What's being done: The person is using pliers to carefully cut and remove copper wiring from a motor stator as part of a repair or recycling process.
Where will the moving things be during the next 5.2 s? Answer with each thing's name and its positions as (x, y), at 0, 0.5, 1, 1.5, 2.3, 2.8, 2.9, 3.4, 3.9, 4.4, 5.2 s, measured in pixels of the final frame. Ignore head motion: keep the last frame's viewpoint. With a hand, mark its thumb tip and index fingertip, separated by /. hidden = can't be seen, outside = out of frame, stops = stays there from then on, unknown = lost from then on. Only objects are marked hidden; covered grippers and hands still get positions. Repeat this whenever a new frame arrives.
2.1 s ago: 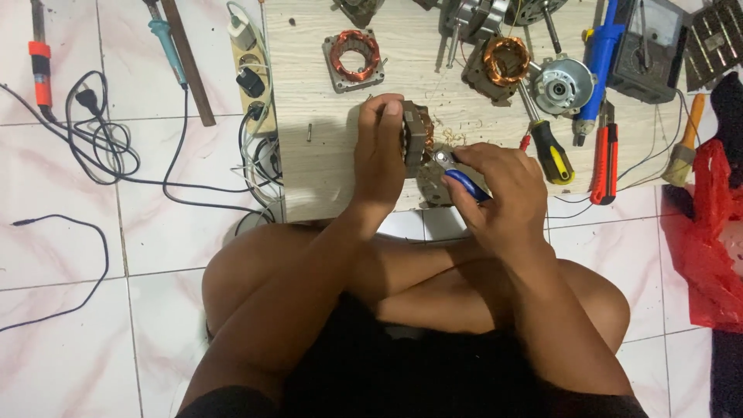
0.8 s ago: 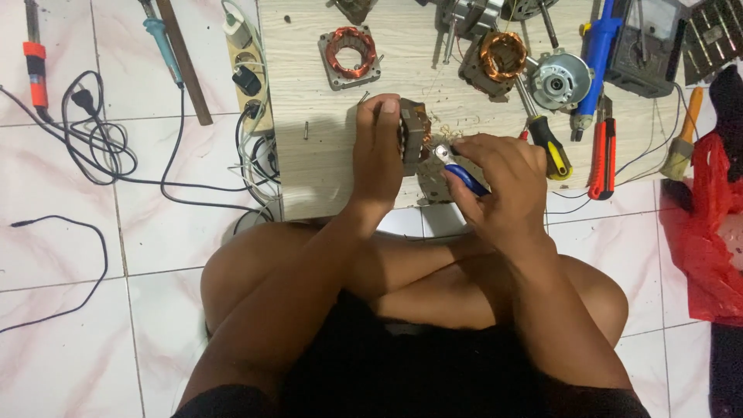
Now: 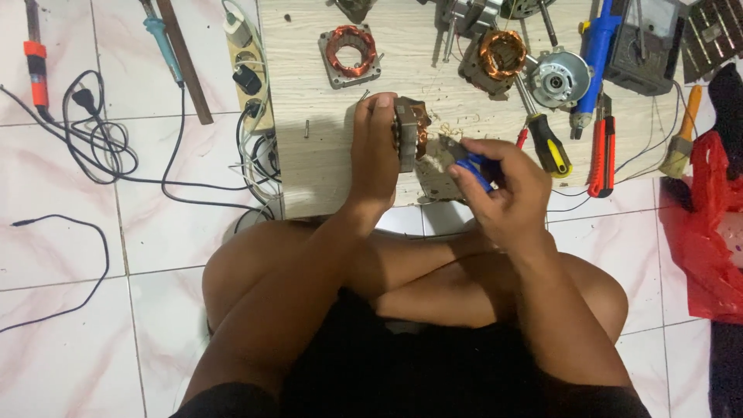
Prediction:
motor stator with copper windings: (411, 135) (418, 131) (429, 124) (418, 117) (418, 114) (417, 113) (416, 114) (416, 113) (406, 115) (419, 138) (417, 137)
blue-handled cutting pliers: (469, 163) (472, 158) (471, 158) (462, 165) (455, 168) (453, 163) (449, 164) (449, 163) (463, 164) (486, 137) (477, 148)
left hand: (383, 92)/(395, 96) (405, 94)/(427, 98) (416, 119)/(426, 79) (373, 90)/(422, 78) (362, 101)/(419, 71) (361, 104)/(414, 75) (363, 110)/(414, 75) (364, 105)/(415, 75) (373, 104)/(407, 74) (429, 115)/(439, 116) (444, 132)/(444, 126)
right hand: (451, 170)/(464, 149) (454, 165)/(473, 139) (456, 168)/(472, 137) (447, 170)/(466, 141) (443, 169)/(456, 138) (441, 169)/(456, 139) (435, 168)/(453, 138) (435, 172)/(451, 145) (452, 176)/(461, 150) (487, 151)/(487, 138) (465, 161)/(471, 139)

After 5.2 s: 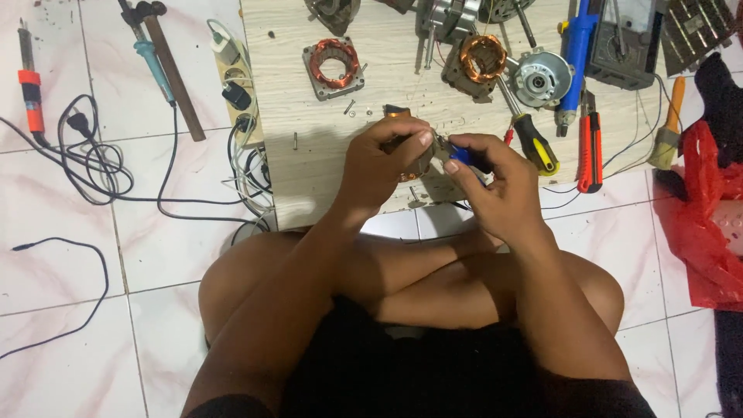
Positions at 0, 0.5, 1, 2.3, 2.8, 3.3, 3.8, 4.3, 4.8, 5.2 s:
motor stator with copper windings: (402, 145) (402, 145) (397, 136) (401, 122) (391, 133) (376, 141) (383, 132) (378, 134) stops
blue-handled cutting pliers: (461, 153) (459, 156) (462, 148) (449, 162) (427, 185) (420, 186) (423, 179) (421, 181) (424, 182) (418, 184)
left hand: (427, 139)/(427, 133) (422, 137)/(421, 132) (376, 92)/(403, 92) (367, 107)/(395, 85) (351, 108)/(385, 94) (328, 114)/(379, 102) (320, 115)/(385, 95) (318, 117)/(382, 97) (332, 114)/(384, 102) (323, 117)/(378, 101)
right hand: (449, 166)/(454, 144) (453, 162)/(454, 151) (467, 150)/(456, 112) (437, 174)/(450, 139) (411, 189)/(420, 159) (408, 193)/(416, 167) (411, 186)/(418, 158) (414, 185)/(417, 163) (414, 189)/(417, 160) (406, 192)/(410, 161)

